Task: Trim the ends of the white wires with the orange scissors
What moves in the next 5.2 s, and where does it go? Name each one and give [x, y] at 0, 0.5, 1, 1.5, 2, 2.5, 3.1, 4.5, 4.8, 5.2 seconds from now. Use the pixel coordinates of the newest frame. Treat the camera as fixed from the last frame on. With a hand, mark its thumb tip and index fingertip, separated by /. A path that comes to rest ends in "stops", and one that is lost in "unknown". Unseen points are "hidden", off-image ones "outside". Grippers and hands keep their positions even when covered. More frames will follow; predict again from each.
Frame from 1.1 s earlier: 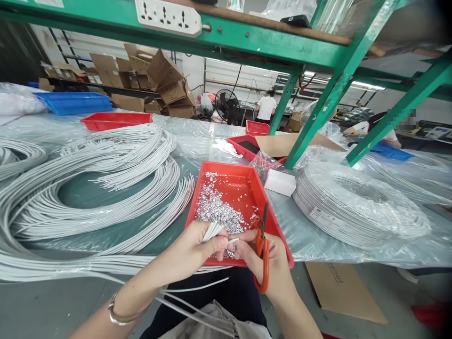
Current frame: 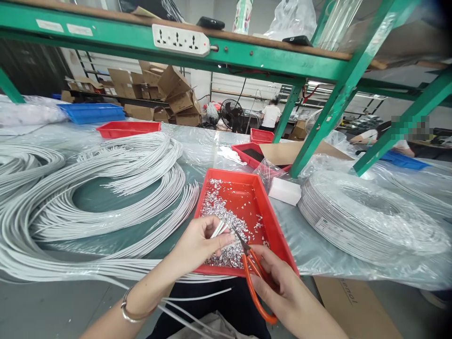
orange-handled scissors: [251, 266] [252, 266] [259, 241] [253, 240] [266, 241] [258, 247] [270, 230] [262, 225] [267, 244] [255, 266]
bunch of white wires: [218, 229] [213, 224] [214, 235] [211, 235] [211, 236] [212, 234] [214, 234] [219, 239] [221, 244] [218, 243]
left hand: [236, 236]/[223, 237] [231, 231]/[217, 232] [234, 243]/[218, 244] [234, 240]/[215, 242] [234, 241]/[214, 244] [238, 243]/[214, 242] [234, 244]/[216, 245] [238, 249]/[229, 252] [243, 259]/[229, 253] [239, 261]/[224, 251]
right hand: [252, 274]/[246, 246] [255, 279]/[245, 250] [238, 237]/[242, 252] [236, 236]/[241, 256] [237, 240]/[241, 240] [228, 246]/[233, 248] [240, 230]/[246, 235] [255, 226]/[251, 218] [258, 251]/[255, 233] [234, 265]/[242, 267]

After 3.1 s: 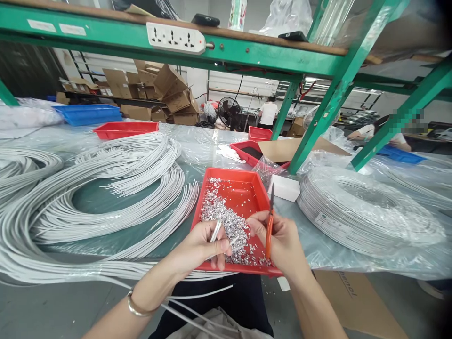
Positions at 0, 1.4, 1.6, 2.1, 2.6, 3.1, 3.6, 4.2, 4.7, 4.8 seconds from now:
orange-handled scissors: [270, 226] [262, 222] [268, 240] [256, 262] [260, 248] [263, 279] [257, 276] [272, 264] [252, 251] [257, 245]
bunch of white wires: [215, 232] [220, 236] [222, 241] [219, 240] [220, 243] [222, 237] [223, 245] [224, 242] [218, 237] [217, 237]
left hand: [235, 240]/[218, 242] [239, 246]/[230, 248] [244, 255]/[230, 250] [241, 257]/[225, 248] [241, 261]/[226, 252] [235, 245]/[223, 250] [240, 256]/[224, 252] [236, 251]/[229, 263] [236, 246]/[227, 248] [237, 244]/[226, 244]
right hand: [241, 227]/[246, 231] [256, 223]/[251, 215] [259, 247]/[256, 229] [235, 261]/[243, 263] [244, 248]/[255, 255] [266, 304]/[256, 262] [261, 290]/[248, 261] [246, 267]/[247, 263] [229, 244]/[240, 253] [229, 249]/[242, 256]

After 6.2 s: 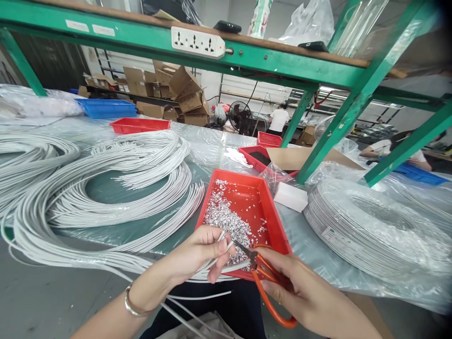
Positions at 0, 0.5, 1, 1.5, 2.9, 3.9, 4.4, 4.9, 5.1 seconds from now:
orange-handled scissors: [259, 267] [255, 226] [253, 223] [260, 231] [256, 271] [272, 269] [252, 235] stops
left hand: [233, 239]/[231, 256] [243, 248]/[231, 253] [239, 240]/[229, 250] [239, 238]/[226, 247] [234, 240]/[229, 241] [232, 240]/[229, 255] [233, 250]/[223, 267] [233, 242]/[222, 253] [237, 244]/[223, 248]
right hand: [264, 280]/[251, 259] [239, 233]/[245, 246] [239, 225]/[245, 245] [228, 240]/[231, 240] [264, 285]/[255, 250] [252, 271]/[249, 273] [236, 236]/[243, 258] [229, 242]/[226, 245] [227, 243]/[230, 246]

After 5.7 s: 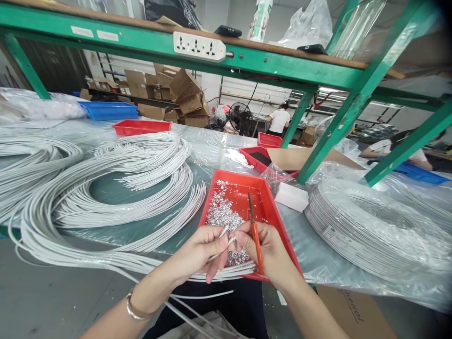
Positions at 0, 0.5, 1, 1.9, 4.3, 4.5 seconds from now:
orange-handled scissors: [255, 233] [254, 233] [261, 258] hidden hidden [272, 268]
bunch of white wires: [222, 235] [229, 253] [226, 236] [225, 240] [216, 217] [215, 224]
left hand: [235, 234]/[233, 251] [242, 251]/[236, 271] [233, 235]/[232, 238] [234, 240]/[231, 246] [225, 224]/[228, 232] [230, 231]/[220, 233]
right hand: [231, 237]/[234, 247] [234, 232]/[237, 237] [263, 277]/[255, 239] unknown

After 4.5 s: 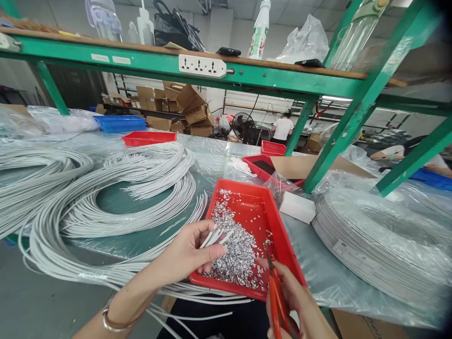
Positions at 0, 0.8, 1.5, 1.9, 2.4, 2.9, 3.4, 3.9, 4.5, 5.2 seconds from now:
orange-handled scissors: [275, 287] [247, 281] [250, 242] [251, 240] [260, 246] [261, 254] [262, 246] [267, 246] [259, 251] [254, 252]
bunch of white wires: [214, 237] [212, 241] [215, 248] [215, 243] [211, 242] [211, 240] [212, 241] [215, 237] [214, 238] [218, 246]
left hand: [228, 244]/[219, 247] [227, 252]/[225, 256] [227, 256]/[226, 276] [227, 252]/[230, 261] [226, 250]/[228, 261] [227, 248]/[225, 265] [229, 248]/[228, 255] [229, 247]/[228, 259] [229, 248]/[228, 259] [235, 257]/[235, 261]
right hand: [265, 313]/[264, 258] [251, 300]/[240, 264] [233, 246]/[242, 268] [235, 239]/[241, 261] [231, 250]/[225, 253] [229, 260]/[227, 255] [231, 247]/[235, 258] [238, 246]/[241, 247] [232, 254]/[230, 253] [241, 257]/[242, 243]

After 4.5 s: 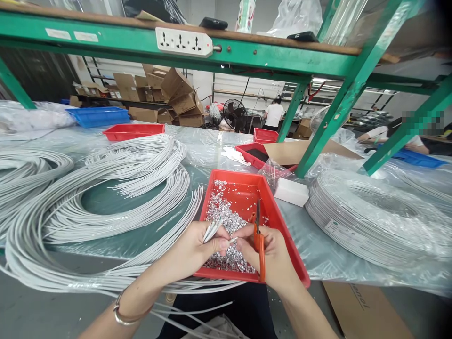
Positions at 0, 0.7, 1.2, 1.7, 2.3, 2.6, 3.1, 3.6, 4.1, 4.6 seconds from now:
orange-handled scissors: [258, 240] [253, 241] [254, 244] [247, 268] [258, 247] [254, 253] [242, 261] [263, 240] [247, 224] [244, 225]
bunch of white wires: [211, 231] [217, 238] [211, 235] [206, 235] [203, 236] [200, 229] [200, 229] [200, 226] [201, 230] [206, 235]
left hand: [227, 240]/[228, 250] [234, 247]/[235, 251] [231, 243]/[226, 251] [229, 240]/[224, 247] [228, 244]/[220, 249] [226, 237]/[219, 243] [225, 237]/[219, 242] [224, 235]/[219, 241] [223, 238]/[220, 246] [225, 242]/[224, 263]
right hand: [231, 246]/[229, 244] [241, 247]/[241, 233] [229, 243]/[227, 243] [251, 303]/[245, 250] [251, 264]/[251, 231] [243, 268]/[243, 230] [245, 289]/[236, 242] [247, 253]/[249, 222] [226, 236]/[236, 209] [225, 234]/[235, 209]

